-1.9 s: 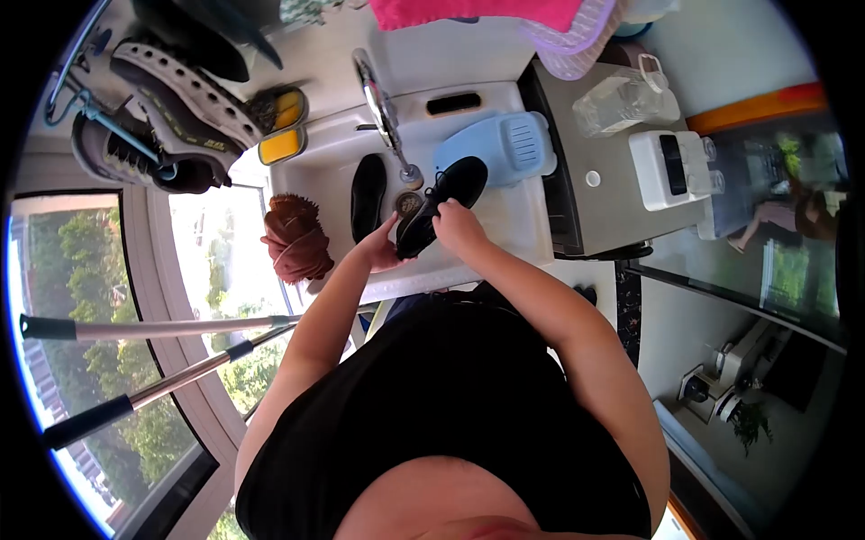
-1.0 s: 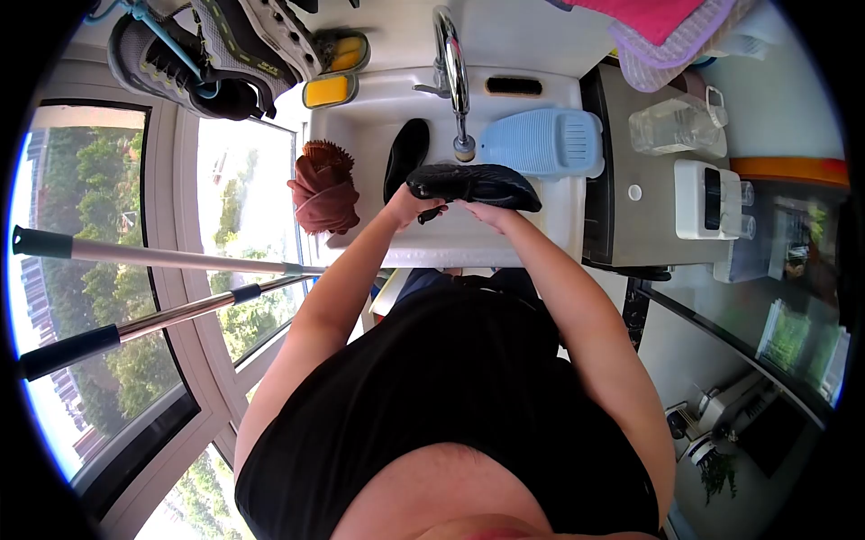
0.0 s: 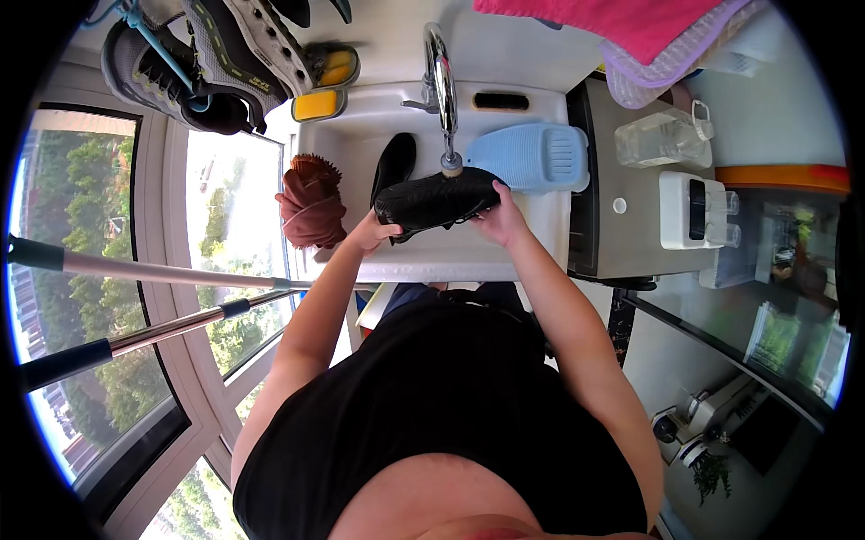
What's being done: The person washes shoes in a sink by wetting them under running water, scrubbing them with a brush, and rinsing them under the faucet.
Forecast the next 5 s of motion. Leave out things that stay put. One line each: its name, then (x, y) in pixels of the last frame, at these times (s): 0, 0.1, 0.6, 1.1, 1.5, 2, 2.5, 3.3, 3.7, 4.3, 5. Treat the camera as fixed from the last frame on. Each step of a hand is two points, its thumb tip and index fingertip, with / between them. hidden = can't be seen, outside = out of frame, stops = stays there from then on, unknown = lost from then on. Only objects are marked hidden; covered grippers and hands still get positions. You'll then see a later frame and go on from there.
black lace-up shoe: (437, 201) (439, 202) (422, 220) (468, 209) (472, 204) (472, 204) (472, 204) (472, 204) (472, 204) (461, 201) (461, 209)
wooden scrub brush with black bristles: (500, 100) (500, 100) (501, 99) (497, 106) (521, 134) (529, 181) (512, 193) (507, 187) (508, 182) (524, 183) (529, 197)
left hand: (392, 211)/(403, 198) (375, 198)/(400, 199) (377, 208)/(392, 214) (412, 196)/(440, 204) (423, 191)/(417, 203) (516, 203)/(514, 190) (505, 209)/(501, 199) (433, 171)/(423, 173) (441, 173)/(436, 169) (447, 194)/(440, 194) (448, 224)/(444, 223)
right hand: (492, 177)/(477, 178) (491, 174)/(476, 173) (515, 121)/(527, 94) (514, 118)/(513, 98) (538, 152)/(544, 128) (545, 208)/(557, 175) (530, 219)/(539, 182) (523, 203)/(530, 179) (521, 199)/(528, 178) (526, 193)/(540, 175) (533, 205)/(550, 189)

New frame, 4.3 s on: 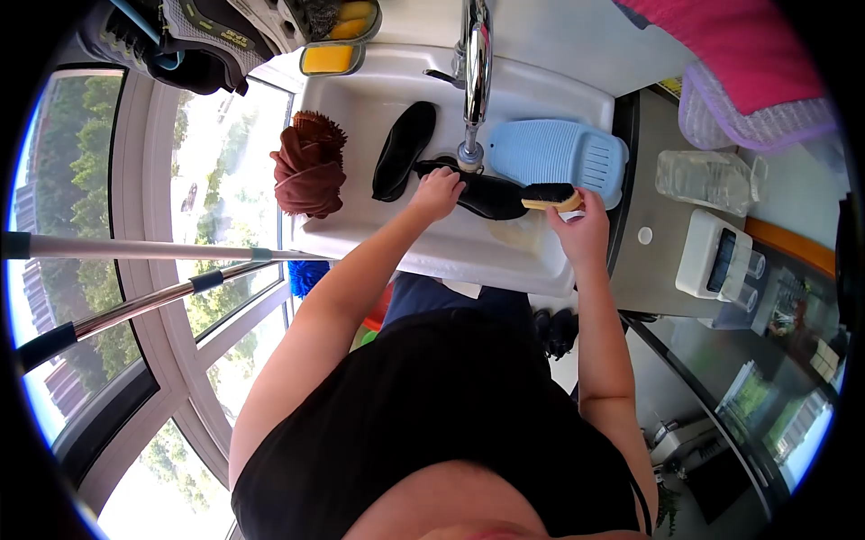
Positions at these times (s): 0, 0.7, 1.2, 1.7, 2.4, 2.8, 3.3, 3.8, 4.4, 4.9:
black lace-up shoe: (474, 192) (473, 200) (468, 201) (468, 201) (468, 201) (472, 198) (464, 198) (428, 194) (434, 219) (437, 220)
wooden scrub brush with black bristles: (551, 197) (555, 213) (550, 214) (549, 208) (549, 204) (537, 200) (538, 200) (465, 178) (444, 189) (459, 181)
left hand: (460, 181)/(453, 180) (455, 216)/(451, 213) (434, 163)/(449, 177) (442, 171)/(436, 170) (445, 177)/(438, 170) (455, 207)/(450, 198) (443, 210)/(438, 209) (417, 169)/(438, 181) (429, 188)/(448, 198) (430, 187)/(451, 200)
right hand: (550, 207)/(572, 189) (555, 223)/(579, 209) (550, 222)/(573, 209) (549, 215)/(570, 201) (547, 213)/(568, 198) (534, 207)/(558, 192) (539, 208)/(559, 196) (468, 189)/(483, 168) (446, 199)/(453, 175) (460, 188)/(469, 167)

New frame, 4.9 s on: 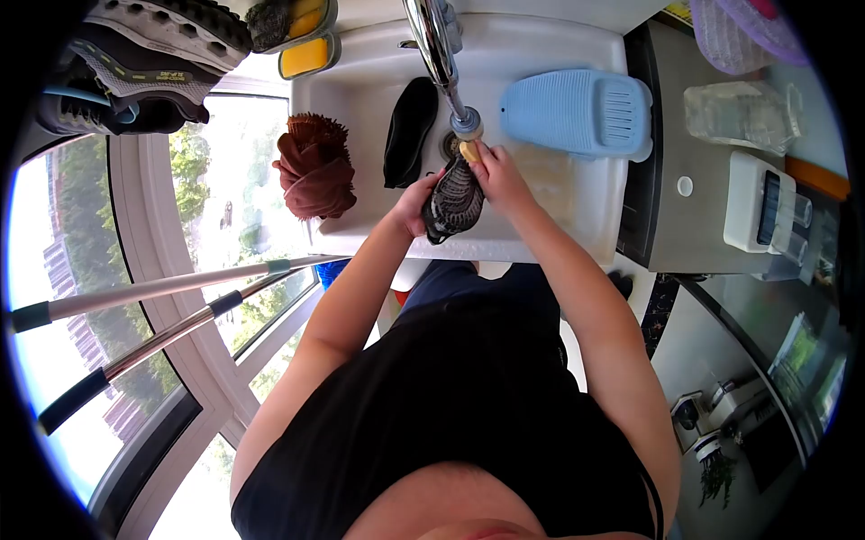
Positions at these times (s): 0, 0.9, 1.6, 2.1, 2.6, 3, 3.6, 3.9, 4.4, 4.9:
black lace-up shoe: (456, 198) (437, 200) (443, 200) (423, 194) (427, 203) (446, 192) (460, 193) (458, 192) (471, 188) (474, 187)
wooden scrub brush with black bristles: (469, 154) (441, 166) (489, 137) (442, 181) (479, 142) (451, 168) (498, 147) (480, 160) (511, 132) (480, 195)
left hand: (440, 166)/(465, 176) (421, 165)/(449, 175) (418, 175)/(445, 190) (402, 170)/(428, 182) (406, 178)/(431, 190) (437, 156)/(463, 170) (452, 164)/(475, 181) (450, 162)/(474, 174) (450, 166)/(479, 180) (470, 160)/(491, 169)
right hand: (471, 161)/(477, 137) (443, 181)/(450, 149) (489, 143)/(496, 124) (444, 203)/(451, 164) (480, 153)/(489, 130) (453, 181)/(466, 146) (499, 159)/(509, 130) (481, 174)/(493, 141) (505, 148)/(518, 119) (482, 217)/(495, 176)

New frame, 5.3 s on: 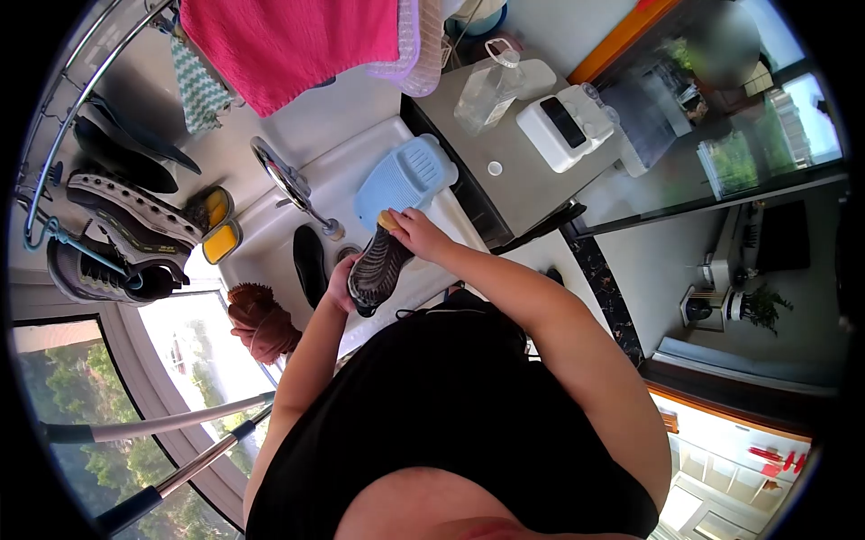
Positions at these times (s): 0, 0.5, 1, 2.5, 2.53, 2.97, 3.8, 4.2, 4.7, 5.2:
black lace-up shoe: (378, 267) (371, 271) (397, 264) (407, 273) (407, 276) (404, 279) (389, 267) (393, 259) (375, 267) (375, 267)
wooden scrub brush with black bristles: (388, 221) (365, 246) (383, 244) (392, 218) (392, 218) (387, 254) (431, 218) (451, 218) (422, 238) (391, 256)
left hand: (362, 253)/(383, 252) (350, 252)/(368, 247) (364, 259)/(384, 249) (372, 278)/(390, 268) (371, 280)/(389, 270) (367, 272)/(388, 266) (388, 277)/(381, 277) (383, 277)/(386, 273) (331, 276)/(323, 275) (292, 280)/(293, 282)
right hand: (391, 233)/(388, 209) (372, 256)/(368, 229) (395, 255)/(380, 226) (397, 225)/(388, 203) (397, 228)/(388, 205) (399, 263)/(383, 234) (432, 215)/(425, 197) (450, 217)/(443, 198) (421, 234)/(417, 215) (394, 253)/(390, 234)

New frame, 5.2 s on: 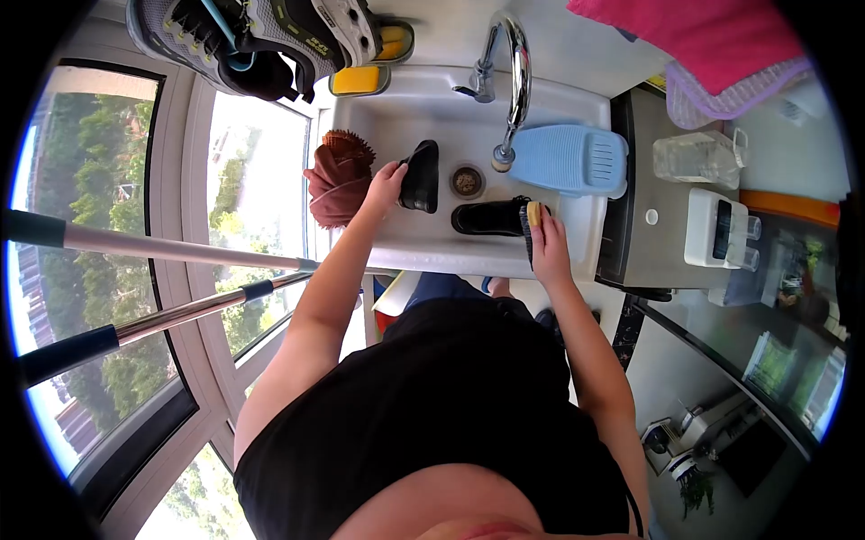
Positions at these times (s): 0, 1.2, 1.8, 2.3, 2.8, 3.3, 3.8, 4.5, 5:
black lace-up shoe: (420, 177) (389, 197) (383, 201) (387, 200) (380, 192) (379, 199) (398, 201) (381, 198) (387, 201)
wooden scrub brush with black bristles: (532, 225) (412, 176) (400, 165) (404, 161) (380, 172) (410, 168) (432, 169) (454, 180) (450, 201)
left hand: (406, 166)/(403, 167) (361, 170)/(383, 167) (356, 181)/(386, 169) (356, 181)/(380, 170) (346, 177)/(367, 159) (329, 181)/(352, 162) (355, 185)/(377, 173) (324, 175)/(334, 151) (320, 173)/(334, 151)
right hand: (538, 226)/(546, 205) (412, 181)/(414, 160) (410, 165)/(412, 149) (405, 166)/(409, 149) (384, 182)/(387, 156) (413, 174)/(418, 152) (431, 166)/(433, 154) (459, 155)/(448, 157) (449, 172)/(427, 182)

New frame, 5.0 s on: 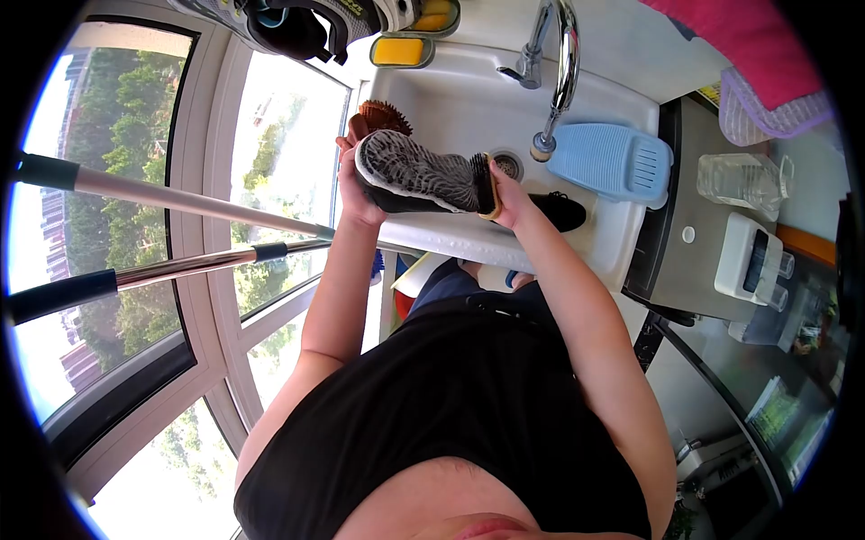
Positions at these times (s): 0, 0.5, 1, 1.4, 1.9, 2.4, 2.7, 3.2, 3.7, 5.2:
black lace-up shoe: (419, 175) (414, 170) (410, 152) (401, 146) (409, 155) (423, 165) (427, 164) (431, 159) (428, 171) (436, 158)
wooden scrub brush with black bristles: (487, 186) (492, 154) (486, 148) (437, 145) (439, 164) (440, 161) (471, 149) (435, 195) (447, 167) (467, 126)
left hand: (352, 138)/(370, 118) (438, 205)/(435, 180) (433, 175)/(430, 160) (428, 165)/(425, 149) (397, 141)/(416, 135) (416, 134)/(431, 140) (405, 138)/(421, 137) (398, 137)/(419, 135) (388, 141)/(426, 134) (446, 153)/(426, 177)
right hand: (488, 156)/(464, 163) (495, 136)/(493, 137) (482, 148)/(495, 131) (438, 164)/(445, 122) (442, 177)/(448, 139) (441, 177)/(445, 139) (467, 165)/(474, 128) (441, 212)/(438, 170) (450, 181)/(454, 143) (460, 128)/(473, 102)

